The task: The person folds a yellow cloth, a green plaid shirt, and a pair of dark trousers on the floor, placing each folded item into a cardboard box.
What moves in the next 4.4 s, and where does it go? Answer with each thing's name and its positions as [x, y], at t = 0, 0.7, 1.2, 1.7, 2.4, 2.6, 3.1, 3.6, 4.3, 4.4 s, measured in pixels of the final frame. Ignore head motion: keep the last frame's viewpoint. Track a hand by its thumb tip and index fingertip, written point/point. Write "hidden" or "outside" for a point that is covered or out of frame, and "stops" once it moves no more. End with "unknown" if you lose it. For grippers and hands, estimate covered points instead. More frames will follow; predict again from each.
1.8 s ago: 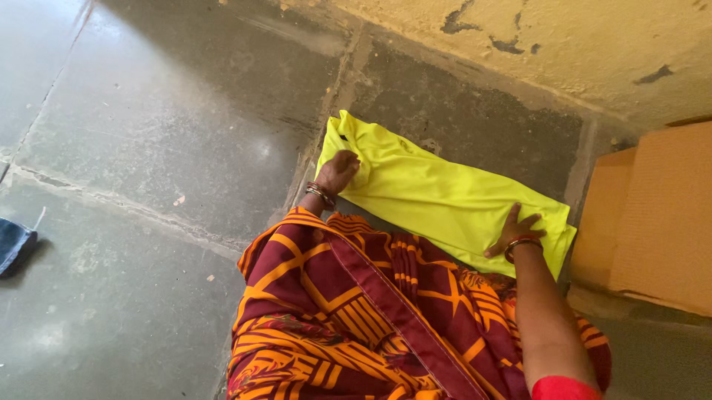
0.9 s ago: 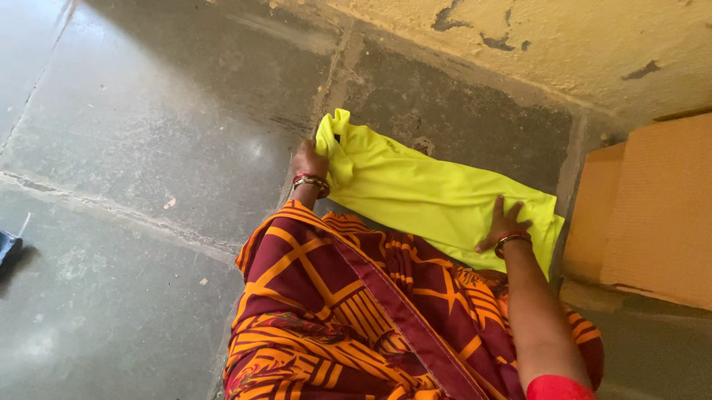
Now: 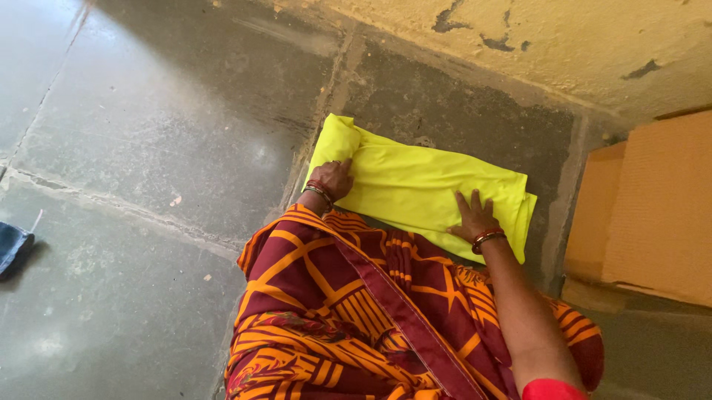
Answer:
neon yellow cloth: [418, 189] [419, 186] [427, 194] [437, 194] [426, 191] [424, 190] [428, 189] [442, 190] stops
left hand: [347, 178]/[346, 164] [334, 172]/[305, 152] [345, 158]/[339, 147] [371, 176]/[358, 155] [346, 136]/[361, 146] [348, 138]/[359, 144] [361, 147]/[360, 138] [381, 145]/[386, 141] [392, 156]/[396, 149] [397, 160]/[400, 152]
right hand: [448, 233]/[457, 192] [446, 232]/[455, 191] [402, 202]/[412, 183] [365, 147]/[373, 136] [371, 147]/[363, 146] [364, 148]/[357, 148] [375, 152]/[370, 139] [401, 151]/[394, 146] [403, 163]/[396, 166] [404, 168]/[406, 168]

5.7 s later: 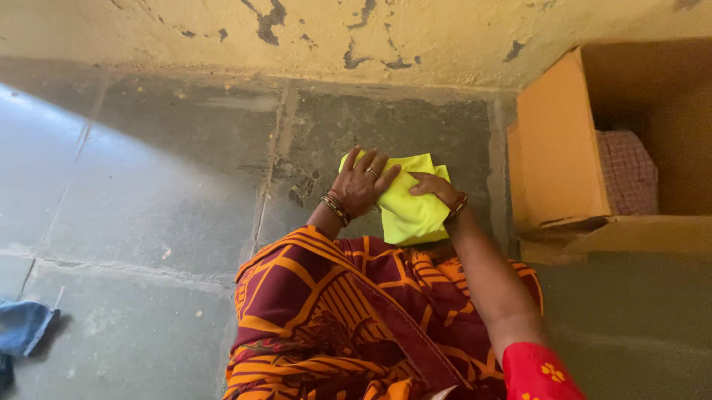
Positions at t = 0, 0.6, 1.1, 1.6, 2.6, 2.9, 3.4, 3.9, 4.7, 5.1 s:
neon yellow cloth: [400, 198] [401, 183] [388, 205] [394, 196] [365, 186] [391, 162] [391, 187] [389, 188] [402, 181] [405, 184]
left hand: [382, 184]/[397, 165] [375, 181]/[365, 158] [374, 211]/[376, 187] [387, 203]/[392, 154] [376, 174]/[376, 135] [353, 155]/[370, 136] [353, 203]/[357, 199] [363, 214]/[358, 198] [384, 213]/[383, 203] [373, 204]/[365, 193]
right hand: [414, 191]/[394, 183] [405, 193]/[447, 133] [409, 201]/[420, 154] [421, 172]/[418, 164] [392, 210]/[391, 196] [438, 167]/[437, 160] [430, 202]/[431, 203] [411, 219]/[421, 203] [373, 185]/[376, 179] [378, 192]/[393, 177]

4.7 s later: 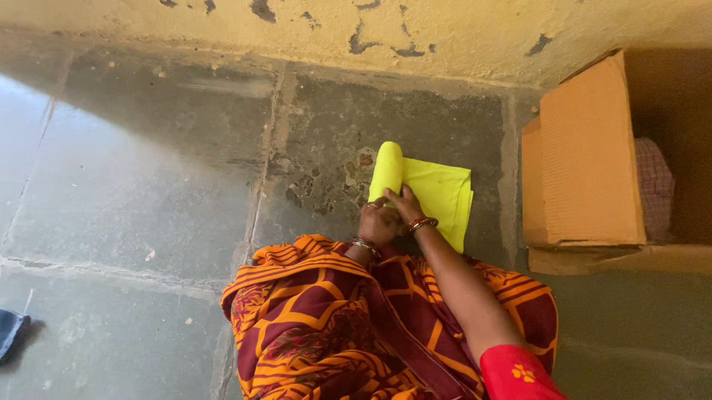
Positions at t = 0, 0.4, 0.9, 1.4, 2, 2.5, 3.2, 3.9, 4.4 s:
neon yellow cloth: [417, 187] [420, 188] [425, 188] [422, 191] [426, 193] [432, 190] [389, 206] [402, 212] [393, 214]
left hand: [397, 221]/[397, 210] [384, 210]/[375, 195] [396, 227]/[396, 210] [396, 230]/[389, 208] [417, 251]/[416, 221] [416, 243]/[408, 221] [382, 192]/[377, 185] [373, 190]/[368, 190] [347, 179]/[341, 181]
right hand: [386, 190]/[388, 182] [390, 196]/[406, 179] [400, 191]/[406, 186] [408, 201]/[419, 194] [429, 197]/[431, 182] [422, 203]/[442, 183] [401, 214]/[387, 198] [421, 211]/[402, 196] [416, 215]/[401, 199]

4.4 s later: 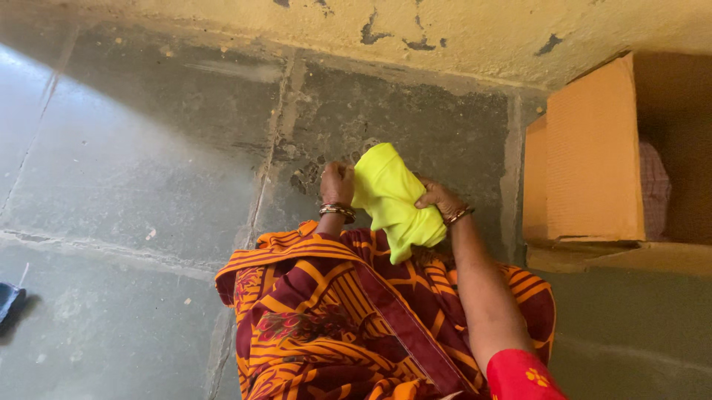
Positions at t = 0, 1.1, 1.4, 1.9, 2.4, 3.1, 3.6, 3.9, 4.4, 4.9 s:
neon yellow cloth: [396, 201] [366, 188] [360, 175] [404, 166] [513, 137] [520, 157] stops
left hand: [351, 165]/[345, 167] [345, 149]/[339, 142] [335, 153]/[338, 153] [368, 160]/[369, 162] [369, 193]/[365, 185] [374, 221]/[370, 198] [385, 231]/[377, 209] [396, 240]/[387, 218] [399, 239]/[392, 214] [393, 228]/[387, 203]
right hand: [418, 203]/[404, 187] [402, 174]/[407, 163] [370, 210]/[372, 175] [419, 180]/[414, 149] [507, 156]/[521, 129] [441, 179]/[447, 151] [418, 229]/[419, 213] [407, 250]/[407, 235] [403, 256]/[401, 243] [398, 259]/[402, 254]

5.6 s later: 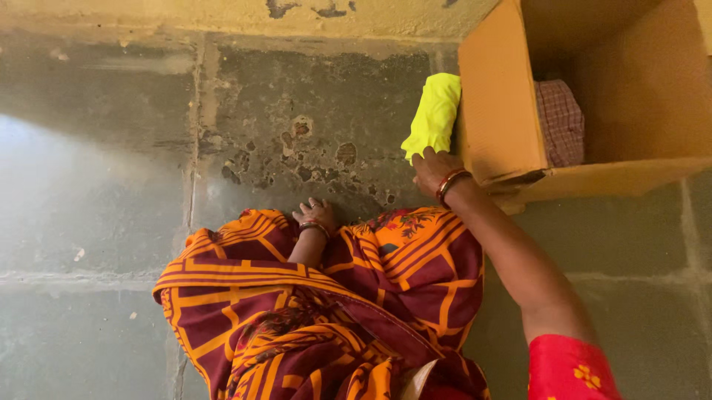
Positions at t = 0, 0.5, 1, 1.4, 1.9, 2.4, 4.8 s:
neon yellow cloth: [434, 117] [432, 118] [422, 98] [566, 33] [581, 123] [591, 122] [591, 122]
left hand: [334, 221]/[323, 201] [323, 204]/[304, 204] [324, 202]/[304, 202] [324, 204]/[305, 201] [320, 216]/[312, 200] [326, 208]/[305, 206] [454, 113]/[408, 36]
right hand: [416, 179]/[419, 164] [415, 162]/[399, 147] [411, 127]/[407, 120] [584, 67]/[598, 49] [554, 162]/[557, 137] [475, 145]/[475, 136] [112, 93]/outside

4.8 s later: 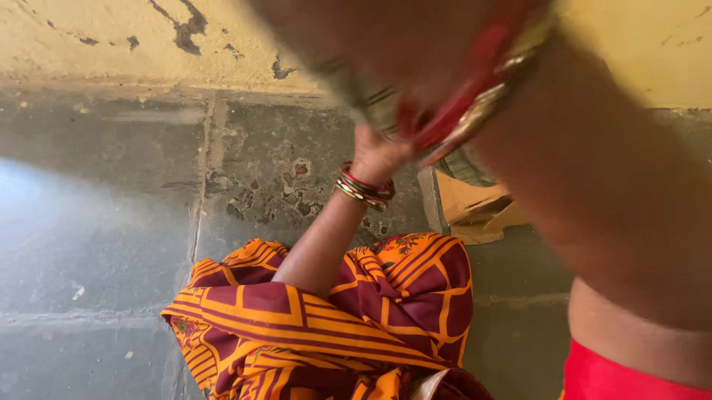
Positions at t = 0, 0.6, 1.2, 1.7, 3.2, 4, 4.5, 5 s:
green plaid shirt: [373, 102] [170, 130] [229, 145] [274, 155] [220, 180] [205, 201] [152, 230] [130, 254]
left hand: [426, 146]/[387, 88] [107, 169]/[124, 129] [124, 138]/[193, 98] [215, 193]/[224, 175] [287, 197]/[260, 168] [127, 252]/[126, 239] outside outside
right hand: [187, 105]/[101, 38] [399, 176]/[397, 150] [287, 241]/[296, 179] [338, 203]/[337, 203] [292, 227]/[291, 221] [298, 212]/[294, 189] [275, 193]/[247, 181] [218, 211]/[200, 212]

